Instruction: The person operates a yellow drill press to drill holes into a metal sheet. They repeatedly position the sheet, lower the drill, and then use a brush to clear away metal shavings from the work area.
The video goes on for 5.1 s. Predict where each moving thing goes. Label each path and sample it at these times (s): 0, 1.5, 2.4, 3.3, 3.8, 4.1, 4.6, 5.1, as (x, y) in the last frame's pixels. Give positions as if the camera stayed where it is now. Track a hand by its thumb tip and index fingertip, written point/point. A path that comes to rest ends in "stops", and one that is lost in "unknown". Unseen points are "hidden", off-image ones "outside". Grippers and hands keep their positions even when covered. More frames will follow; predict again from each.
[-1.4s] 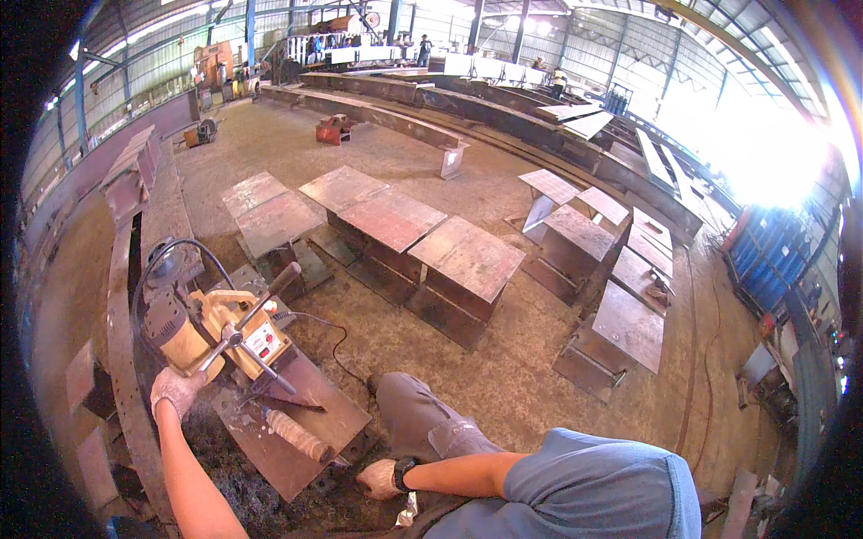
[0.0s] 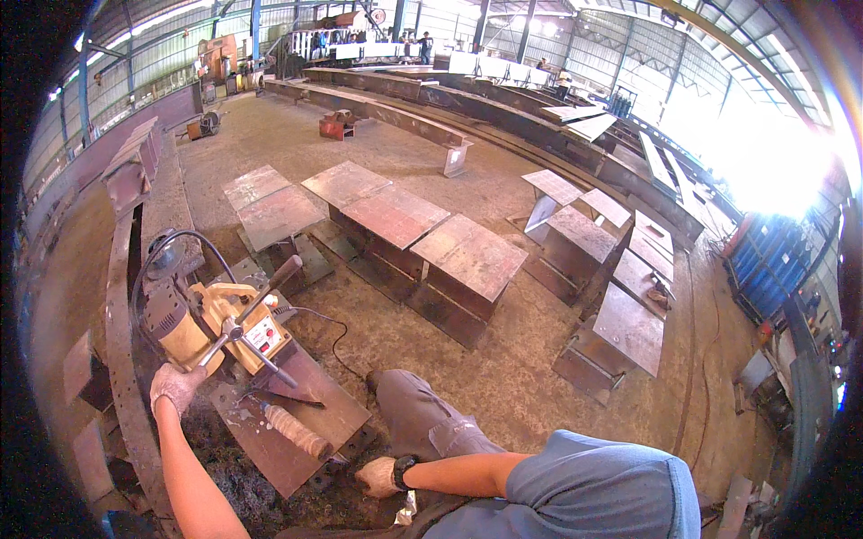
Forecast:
yellow magnetic drill press with three-spoke handle: (216, 323) (216, 324) (213, 326) (211, 327) (205, 327) (200, 333) (196, 344) (199, 335)
clear plastic bottle with blue cap: (295, 431) (295, 431) (295, 431) (295, 431) (295, 431) (295, 429) (285, 435) (266, 411)
right hand: (370, 491)/(364, 481) (372, 490)/(365, 481) (371, 494)/(361, 483) (319, 438)/(318, 407) (323, 425)/(327, 393) (298, 434)/(309, 402) (278, 430)/(290, 429) (252, 404)/(259, 410)

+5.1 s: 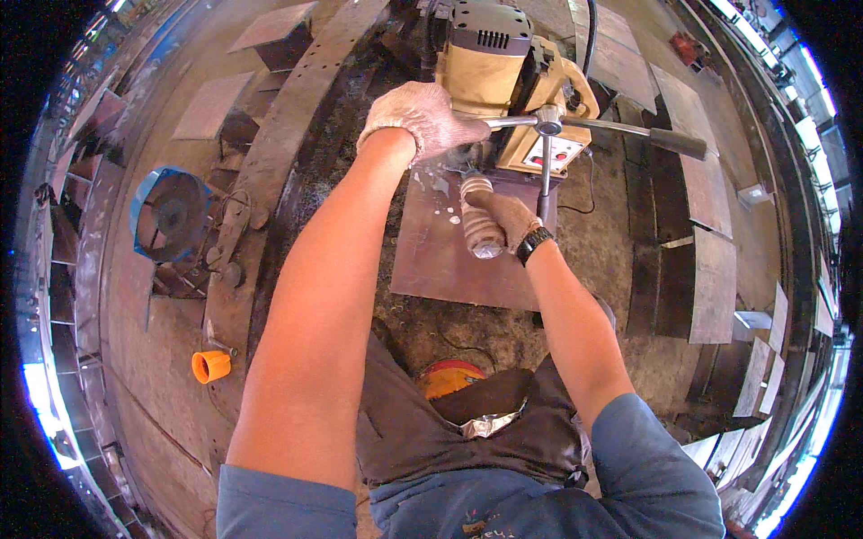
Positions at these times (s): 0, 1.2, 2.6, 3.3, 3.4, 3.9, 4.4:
yellow magnetic drill press with three-spoke handle: (512, 89) (511, 98) (510, 95) (504, 99) (513, 98) (500, 100) (498, 103)
clear plastic bottle with blue cap: (480, 216) (472, 228) (477, 245) stops
left hand: (494, 136)/(439, 124) (479, 137)/(445, 127) (483, 140)/(438, 130) (479, 145)/(432, 135) (489, 145)/(437, 133) (489, 147)/(438, 134) (487, 151)/(430, 139)
right hand: (473, 195)/(473, 207) (469, 249)/(493, 219) (484, 334)/(488, 316) stops

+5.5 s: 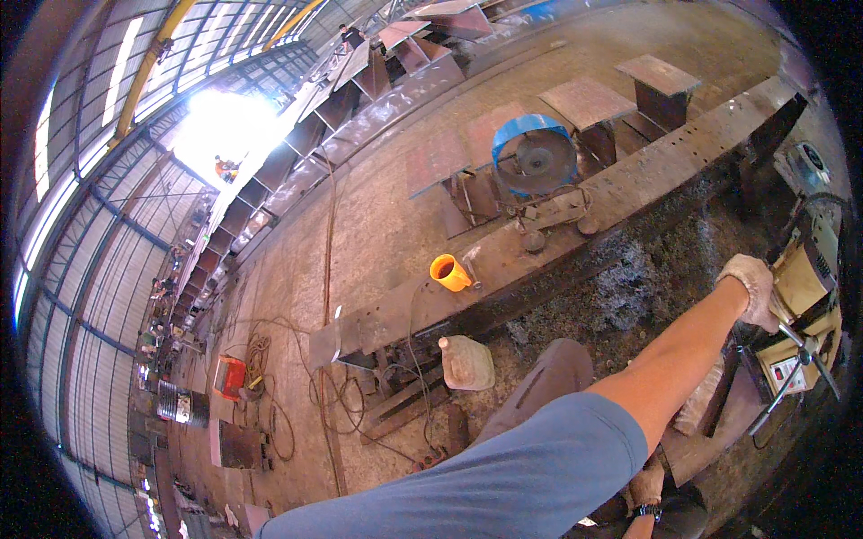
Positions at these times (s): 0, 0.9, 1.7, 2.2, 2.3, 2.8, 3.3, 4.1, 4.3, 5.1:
clear plastic bottle with blue cap: (700, 398) (700, 398) (718, 391) (736, 389) (737, 389) (712, 397) (710, 407) stops
right hand: (636, 454)/(640, 460) (644, 450)/(658, 451) (708, 389)/(715, 399) (735, 372)/(739, 390) (739, 366)/(739, 389) (702, 394)/(711, 406) (768, 401)/(772, 409) stops

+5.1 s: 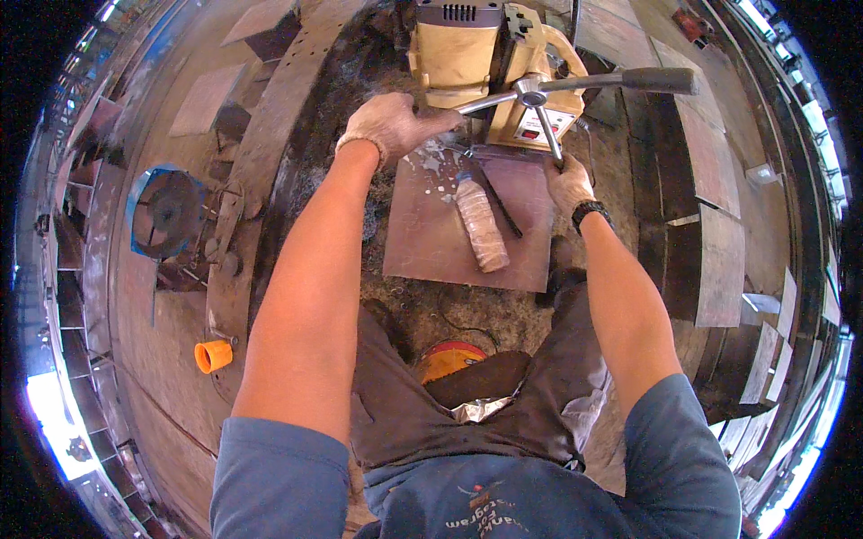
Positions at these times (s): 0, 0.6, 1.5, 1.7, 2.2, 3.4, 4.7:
yellow magnetic drill press with three-spoke handle: (495, 70) (474, 61) (495, 68) (496, 67) (494, 76) (497, 95) (516, 105)
flat dark green scraper strip: (496, 198) (496, 198) (496, 198) (496, 198) (486, 191) (398, 153) hidden
left hand: (465, 119)/(417, 111) (342, 28)/(393, 17) (543, 152)/(525, 151) (546, 134)/(519, 143) (512, 227)/(503, 225) (414, 186)/(416, 197) (373, 176)/(380, 167)
right hand: (548, 162)/(554, 161) (547, 182)/(567, 180) (599, 141)/(606, 134) (597, 145)/(604, 138) (562, 157)/(568, 152) (521, 162)/(528, 154) (525, 163)/(531, 160)

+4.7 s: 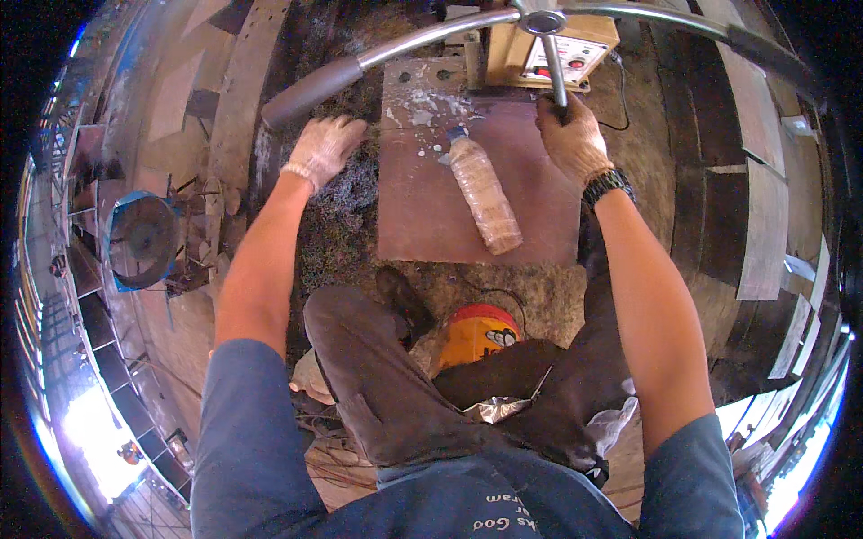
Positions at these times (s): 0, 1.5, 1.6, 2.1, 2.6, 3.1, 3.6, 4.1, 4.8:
flat dark green scraper strip: hidden hidden hidden hidden hidden (349, 152) (433, 154) (433, 156) (430, 175)
left hand: (351, 144)/(358, 131) (322, 117)/(319, 99) (373, 157)/(370, 138) (366, 184)/(358, 165) (386, 196)/(377, 179) (366, 186)/(367, 193) (421, 203)/(424, 210) (430, 205)/(432, 210) (438, 225)/(425, 237)
right hand: (540, 107)/(548, 101) (528, 109)/(532, 109) (528, 110)/(531, 110) (526, 101)/(533, 109) (527, 108)/(530, 101) (527, 108)/(530, 102) (526, 107)/(529, 103) (527, 104)/(531, 106) (532, 105)/(541, 110)

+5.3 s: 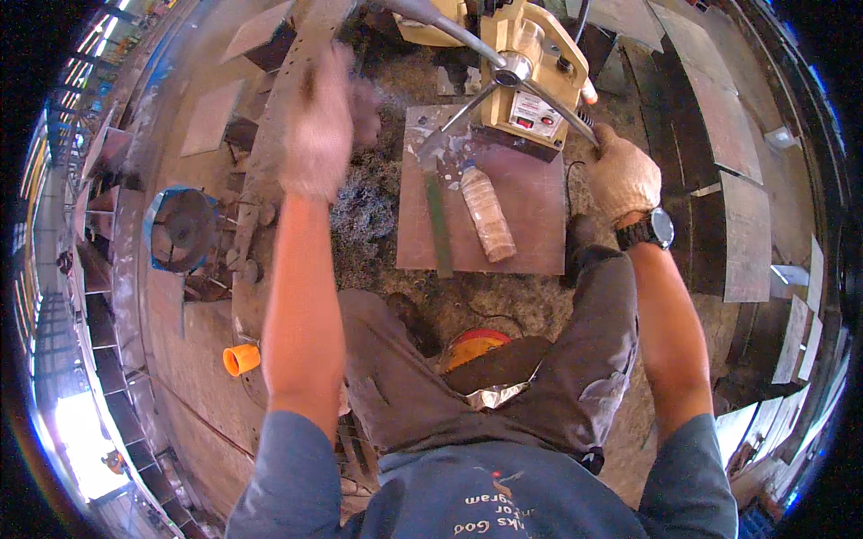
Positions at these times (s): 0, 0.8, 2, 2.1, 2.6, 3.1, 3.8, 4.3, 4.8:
yellow magnetic drill press with three-spoke handle: (502, 65) (514, 79) (465, 81) (473, 80) (472, 85) (471, 89) (467, 92) (469, 93) (466, 86)
left hand: (333, 61)/(353, 79) (529, 23)/(484, 51) (360, 75)/(354, 63) (368, 65)/(355, 47) (373, 73)/(359, 69) (371, 69)/(348, 58) (368, 72)/(356, 59) (371, 73)/(364, 60) (354, 88)/(351, 63)
right hand: (590, 148)/(595, 135) (624, 110)/(617, 93) (593, 123)/(599, 102) (601, 127)/(607, 105) (631, 99)/(628, 75) (632, 95)/(631, 74) (622, 90)/(630, 59) (630, 65)/(688, 57) (587, 58)/(580, 66)

